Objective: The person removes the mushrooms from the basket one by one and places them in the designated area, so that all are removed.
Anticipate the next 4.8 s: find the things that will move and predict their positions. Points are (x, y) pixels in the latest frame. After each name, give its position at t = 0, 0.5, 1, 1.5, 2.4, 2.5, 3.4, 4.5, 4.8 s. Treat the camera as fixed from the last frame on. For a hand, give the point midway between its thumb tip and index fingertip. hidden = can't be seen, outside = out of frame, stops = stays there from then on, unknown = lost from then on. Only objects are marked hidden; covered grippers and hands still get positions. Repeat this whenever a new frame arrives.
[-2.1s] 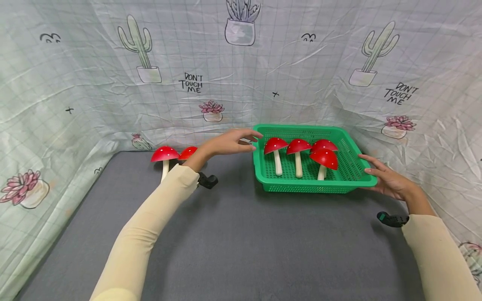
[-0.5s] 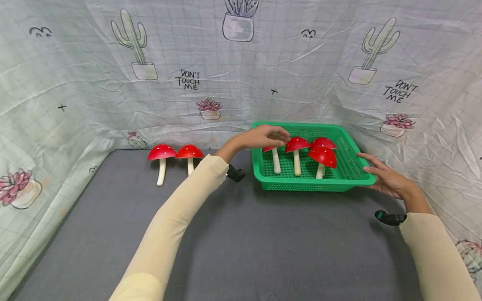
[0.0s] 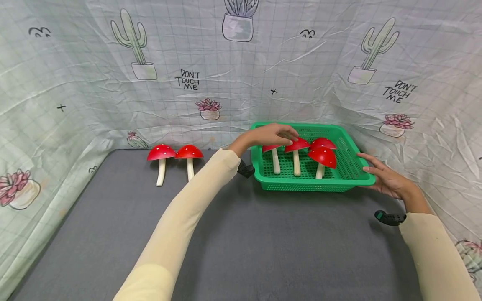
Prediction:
red-capped toy mushroom: (322, 161) (322, 161) (322, 161) (322, 161) (323, 161) (323, 161) (320, 162) (321, 158) (311, 150)
left hand: (295, 140) (298, 144) (304, 147) (313, 149) (323, 156) (322, 156) (320, 158) (322, 152) (319, 143)

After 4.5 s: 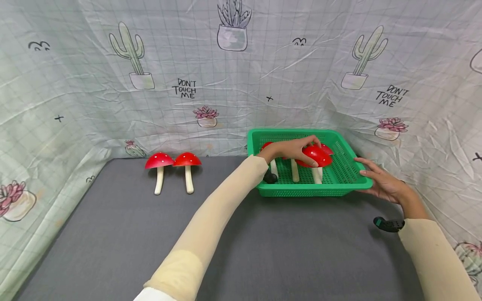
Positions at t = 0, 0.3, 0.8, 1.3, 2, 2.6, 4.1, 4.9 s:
red-capped toy mushroom: (317, 161) (307, 154) (291, 142) (270, 144) (248, 144) (228, 150) (216, 162) (216, 162)
left hand: (318, 156) (314, 147) (300, 134) (280, 133) (257, 134) (236, 142) (225, 154) (223, 155)

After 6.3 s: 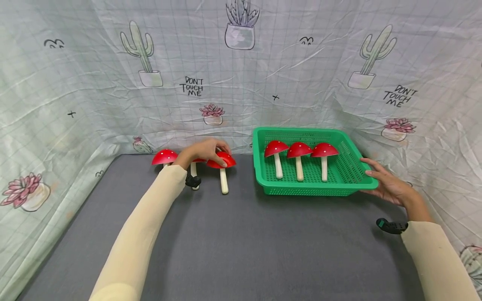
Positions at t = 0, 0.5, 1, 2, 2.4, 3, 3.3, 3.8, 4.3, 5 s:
left hand: (227, 160) (228, 160) (231, 156) (273, 143) (278, 146) (285, 143) stops

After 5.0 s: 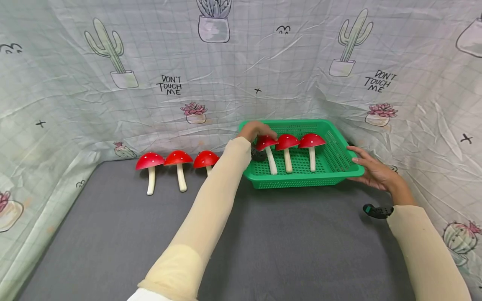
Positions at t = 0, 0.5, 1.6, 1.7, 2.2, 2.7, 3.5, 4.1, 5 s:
red-capped toy mushroom: (267, 148) (269, 142) (245, 137) (242, 138) (235, 147) (227, 150) (216, 151) (201, 163) (175, 180)
left hand: (271, 139) (277, 131) (258, 127) (256, 129) (248, 134) (236, 134) (222, 137) (208, 151) (180, 167)

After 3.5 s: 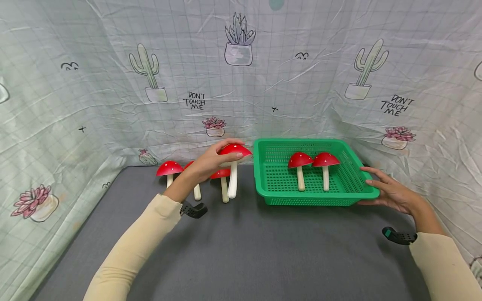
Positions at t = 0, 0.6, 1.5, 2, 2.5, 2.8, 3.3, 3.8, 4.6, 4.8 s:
red-capped toy mushroom: (234, 161) (219, 172) (194, 186) (182, 190) (171, 195) (159, 202) (154, 204) (153, 206) stops
left hand: (240, 149) (226, 161) (199, 175) (189, 178) (178, 184) (167, 191) (163, 194) (163, 195) stops

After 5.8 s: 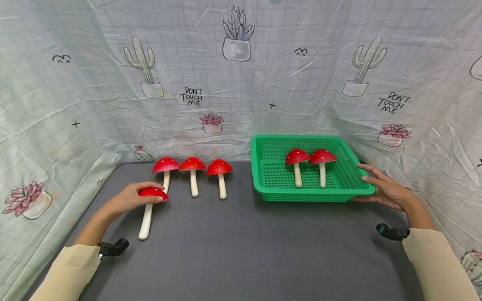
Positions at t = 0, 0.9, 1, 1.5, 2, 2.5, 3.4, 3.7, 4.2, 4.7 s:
red-capped toy mushroom: (150, 204) (150, 201) (150, 201) (150, 206) (155, 207) (168, 207) stops
left hand: (160, 194) (162, 193) (161, 193) (159, 196) (164, 197) (163, 192) (189, 178) (207, 171) (229, 162) (247, 155)

